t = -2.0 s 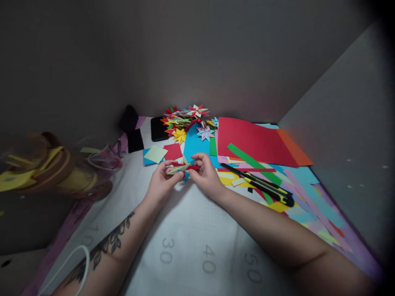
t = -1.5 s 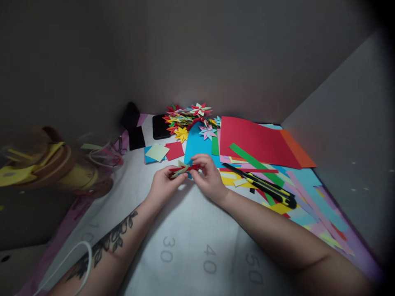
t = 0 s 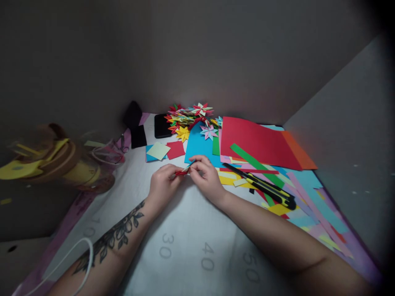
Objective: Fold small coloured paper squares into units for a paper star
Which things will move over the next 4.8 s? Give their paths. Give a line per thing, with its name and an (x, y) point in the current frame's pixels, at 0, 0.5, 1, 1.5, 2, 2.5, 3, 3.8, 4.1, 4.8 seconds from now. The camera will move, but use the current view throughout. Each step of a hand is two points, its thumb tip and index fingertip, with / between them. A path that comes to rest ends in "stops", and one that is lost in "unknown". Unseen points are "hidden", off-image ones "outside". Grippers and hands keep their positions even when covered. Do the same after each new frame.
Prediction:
right hand: (192, 170)/(190, 174) (192, 169)/(191, 170) (189, 172)/(187, 172) (191, 171)/(189, 172) (192, 168)/(190, 173) (188, 169)/(193, 157) (191, 170)/(197, 152) (191, 171)/(189, 170) (191, 172)/(187, 171) (192, 171)/(189, 175)

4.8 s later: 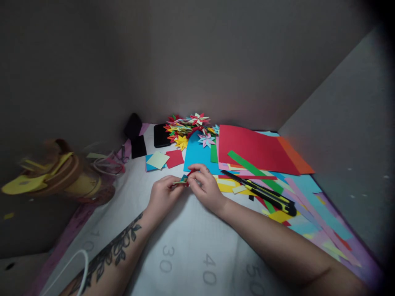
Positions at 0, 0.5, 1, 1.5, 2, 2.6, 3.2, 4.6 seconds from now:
left hand: (182, 185)/(185, 184) (183, 185)/(184, 185) (187, 185)/(185, 191) (188, 185)/(184, 190) (185, 178)/(181, 170) (185, 183)/(181, 180) stops
right hand: (191, 180)/(188, 183) (188, 181)/(187, 183) (188, 180)/(188, 179) (190, 178)/(194, 167) (192, 174)/(196, 163) (190, 179)/(187, 176) (190, 179)/(188, 182) (189, 181)/(185, 183)

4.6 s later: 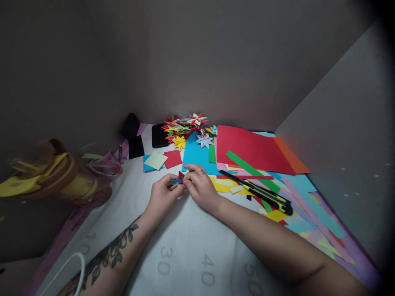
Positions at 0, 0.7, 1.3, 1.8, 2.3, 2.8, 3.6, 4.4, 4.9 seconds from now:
right hand: (187, 181)/(183, 183) (188, 178)/(190, 170) (188, 178)/(186, 176) (187, 183)/(181, 183) (187, 182)/(186, 186) (187, 181)/(188, 182) (187, 185)/(184, 181) (187, 181)/(185, 181) (187, 184)/(182, 185)

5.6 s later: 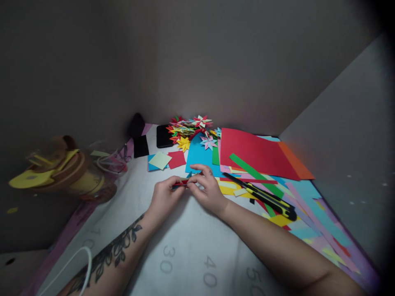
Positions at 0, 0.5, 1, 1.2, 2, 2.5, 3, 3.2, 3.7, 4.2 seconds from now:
left hand: (182, 186)/(186, 184) (182, 189)/(187, 186) (183, 188)/(187, 185) (184, 188)/(187, 186) (187, 187)/(188, 186) (193, 188)/(187, 189) (184, 178)/(181, 187) (191, 185)/(187, 189) stops
right hand: (191, 183)/(188, 185) (192, 183)/(191, 183) (191, 183)/(189, 184) (191, 183)/(188, 186) (191, 184)/(189, 186) (191, 180)/(196, 172) (191, 177)/(195, 168) (194, 175)/(198, 170) (192, 181)/(190, 180) (192, 182)/(189, 182)

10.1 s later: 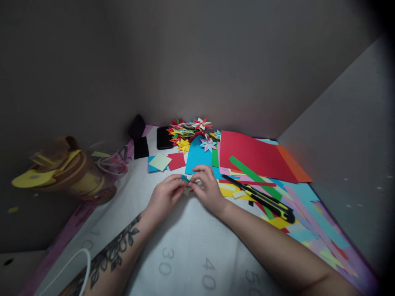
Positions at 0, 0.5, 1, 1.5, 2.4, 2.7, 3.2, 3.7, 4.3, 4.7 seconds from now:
left hand: (184, 187)/(188, 188) (183, 186)/(186, 187) (182, 188)/(185, 188) (181, 177)/(177, 179) (180, 181)/(181, 178) (183, 181)/(183, 183) (183, 180)/(182, 185) (182, 179)/(183, 183) (183, 181)/(171, 177) (184, 180)/(178, 172)
right hand: (192, 181)/(189, 181) (190, 188)/(185, 185) (190, 188)/(187, 188) (190, 182)/(192, 172) (192, 182)/(189, 176) (192, 183)/(188, 177) (192, 182)/(187, 178) (193, 181)/(191, 174) (190, 182)/(193, 172) (189, 181)/(194, 170)

